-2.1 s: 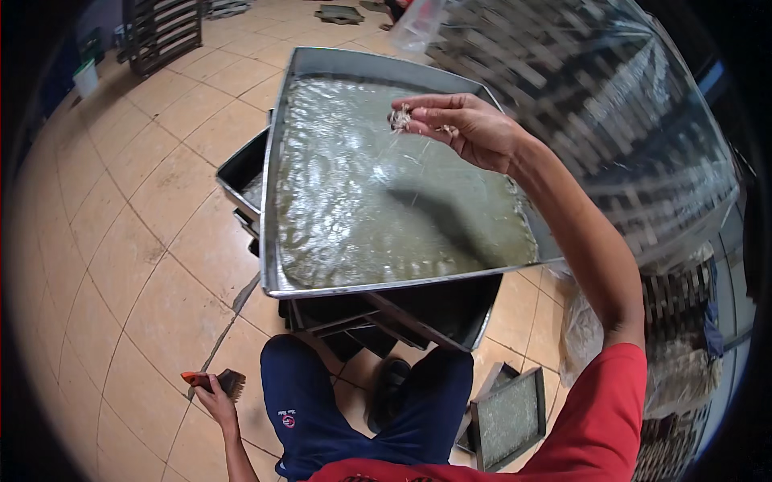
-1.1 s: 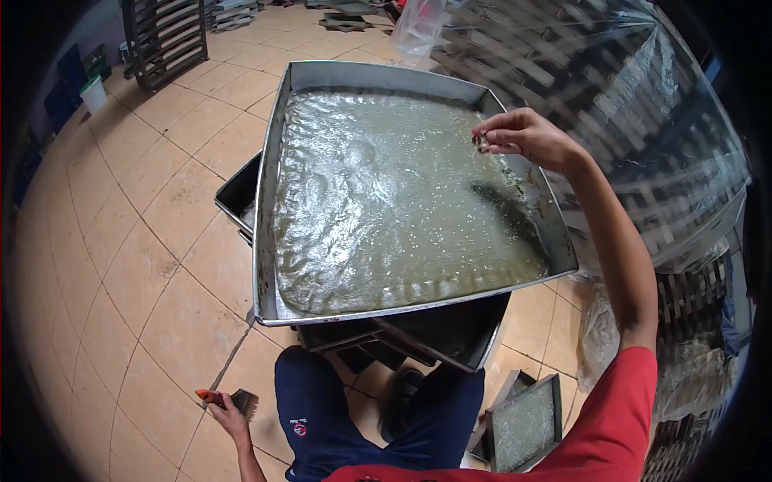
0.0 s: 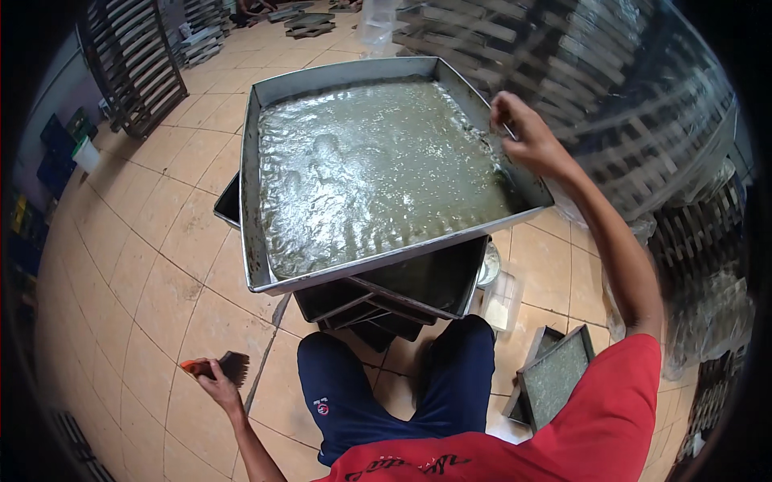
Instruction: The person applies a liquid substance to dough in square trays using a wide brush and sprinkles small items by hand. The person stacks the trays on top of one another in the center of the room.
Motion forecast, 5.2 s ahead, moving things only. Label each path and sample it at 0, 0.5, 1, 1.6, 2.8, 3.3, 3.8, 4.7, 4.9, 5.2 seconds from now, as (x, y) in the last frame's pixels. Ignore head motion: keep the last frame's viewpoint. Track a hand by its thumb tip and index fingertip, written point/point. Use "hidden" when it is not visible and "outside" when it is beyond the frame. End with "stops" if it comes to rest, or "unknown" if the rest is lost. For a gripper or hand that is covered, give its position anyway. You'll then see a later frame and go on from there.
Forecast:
wide brush with orange handle: (217, 368) (92, 268) (158, 209) (348, 116) (496, 248) (495, 266) (569, 193) (363, 86) (321, 166) (444, 111)
square metal tray of dough: (376, 171) (368, 178) (602, 334) (580, 366) (566, 348) stops
left hand: (210, 358)/(205, 356) (82, 267)/(83, 265) unknown
right hand: (502, 135)/(494, 119) (506, 165)/(489, 126) (596, 387)/(607, 379) (593, 376)/(604, 375) (494, 251)/(498, 251) (503, 258)/(504, 261) (584, 193)/(576, 186) (339, 95)/(346, 86) (329, 161)/(328, 147) (433, 116)/(441, 108)

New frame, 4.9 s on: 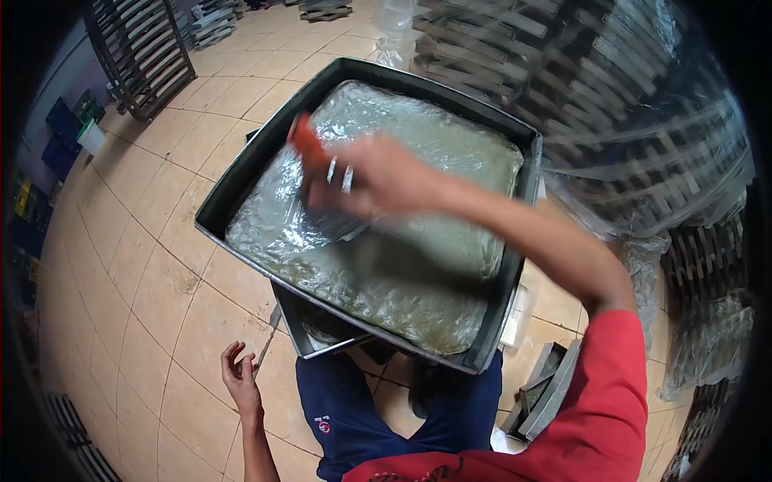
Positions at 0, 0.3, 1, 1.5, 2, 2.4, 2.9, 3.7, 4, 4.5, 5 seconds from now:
wide brush with orange handle: (318, 175) (479, 112) (268, 207) (340, 155) (504, 122) (546, 128) (557, 110) (551, 139) (566, 136) (566, 87) hidden
left hand: (244, 354)/(236, 340) (243, 323)/(234, 306) (225, 272)/(211, 253) (227, 265)/(228, 242) (249, 259)/(260, 246) (249, 257)/(264, 244) (332, 184)/(362, 163) (469, 172)/(502, 145) (477, 173)/(507, 149) (568, 77)/(564, 56) unknown
right hand: (328, 169)/(328, 149) (465, 117)/(476, 107) (281, 196)/(256, 176) (346, 153)/(349, 139) (490, 117)/(501, 110) (539, 119)/(543, 114) (560, 88)/(558, 87) (521, 129)/(520, 124) (537, 125)/(536, 116) (583, 32)/(551, 43) (515, 310)/(517, 308)

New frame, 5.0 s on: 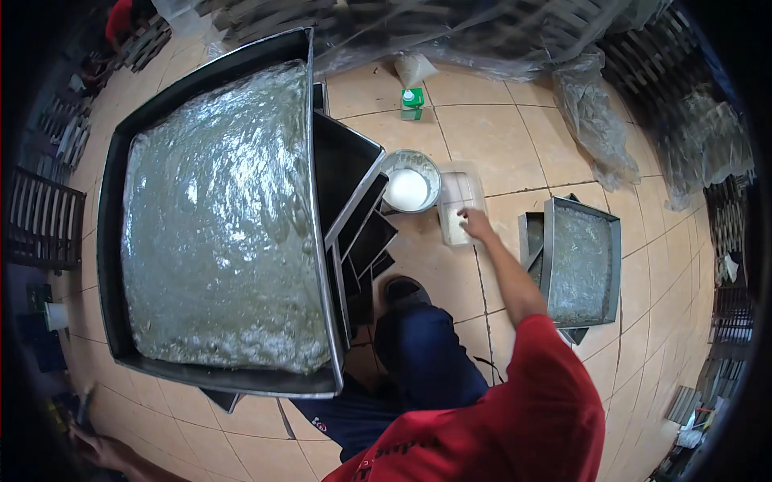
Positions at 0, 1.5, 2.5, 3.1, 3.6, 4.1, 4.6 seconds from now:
wide brush with orange handle: hidden (227, 452) (226, 436) (233, 442) (226, 441) (216, 432) (174, 443)
right hand: (455, 216)/(457, 212) (116, 194)/(118, 191) (209, 150)/(211, 149) (176, 242)/(176, 234) (138, 298)/(132, 299) (173, 275)/(166, 277) (280, 212)/(286, 223)

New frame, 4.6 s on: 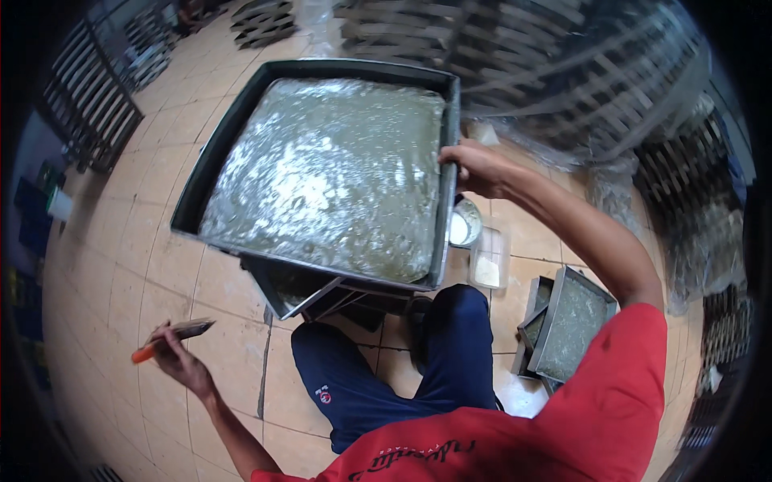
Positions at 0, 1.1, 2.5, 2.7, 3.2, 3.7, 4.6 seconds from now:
wide brush with orange handle: (172, 337) (229, 112) (286, 119) (295, 106) (526, 121) (469, 196) (519, 207)
dark square metal tray of dough: (328, 175) (584, 322) (582, 314) (579, 311) (586, 320) stops
square metal tray of dough: (289, 289) (289, 289) (289, 289) (289, 289) (289, 289) (345, 187) (330, 190)
left hand: (164, 332)/(163, 326) (228, 93)/(225, 89) (287, 99)/(261, 80) (297, 84)/(293, 76) (527, 144)/(540, 110) (242, 236)/(216, 216) (236, 236)/(222, 219)
right hand: (434, 155)/(436, 162) (565, 344)/(563, 346) (571, 339)/(562, 345) (563, 331)/(556, 341) (517, 151)/(531, 121) (467, 197)/(471, 194) (526, 199)/(521, 196)

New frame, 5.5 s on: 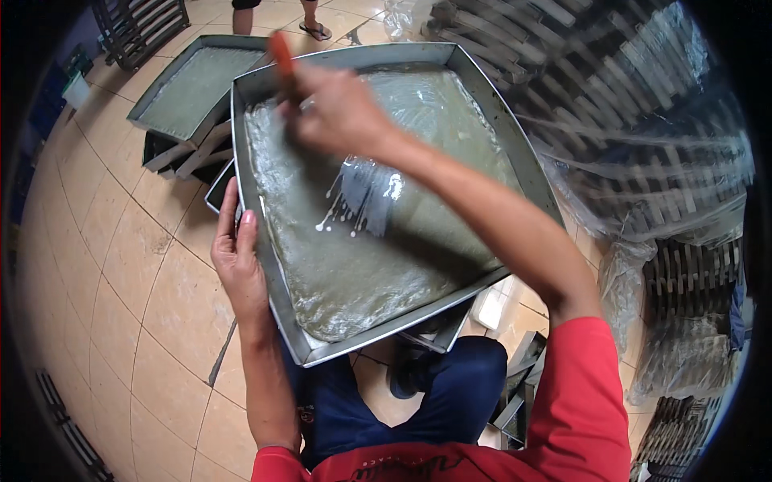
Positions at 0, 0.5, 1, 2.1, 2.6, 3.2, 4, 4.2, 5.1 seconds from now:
wide brush with orange handle: (293, 96) (308, 242) (356, 264) (483, 263) (289, 229) (435, 235) (157, 215) (145, 230) (165, 354)
right hand: (289, 105)/(285, 76) (322, 247)/(308, 209) (393, 289)/(373, 265) (481, 256)/(477, 246) (316, 207)/(276, 199) (446, 262)/(456, 238) (480, 296)/(486, 294) (488, 300)/(490, 298) (336, 67)/(325, 66)

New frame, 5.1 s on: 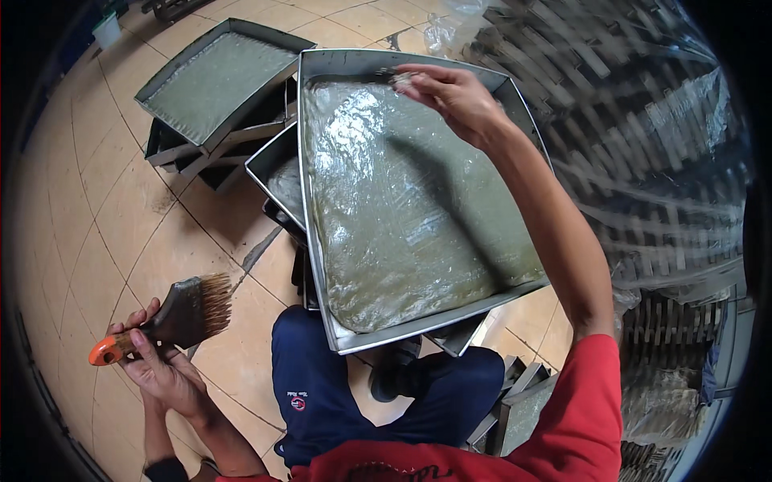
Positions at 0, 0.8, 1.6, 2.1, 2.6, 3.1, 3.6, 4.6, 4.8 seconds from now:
wide brush with orange handle: (169, 319) (179, 304) (172, 313) (168, 322) (151, 302) (263, 180) (423, 125) (590, 264) (509, 259)
square metal tray of dough: (410, 199) (410, 199) (410, 199) (410, 199) (412, 192) (489, 249) (545, 411) (563, 403) (563, 403)
left hand: (134, 335)/(123, 316) (136, 316)/(128, 296) (137, 323)/(126, 305) (132, 333)/(120, 313) (110, 310)/(100, 289) (194, 160)/(156, 119) (441, 69)/(421, 38) (511, 192)/(528, 132) (337, 182)/(328, 137)
right hand: (414, 73)/(399, 69) (541, 192)/(526, 181) (527, 170)/(514, 160) (459, 106)/(439, 90) (557, 200)/(563, 184) (570, 333)/(585, 298) (528, 450)/(538, 449) (588, 259)/(592, 255) (510, 258)/(516, 256)

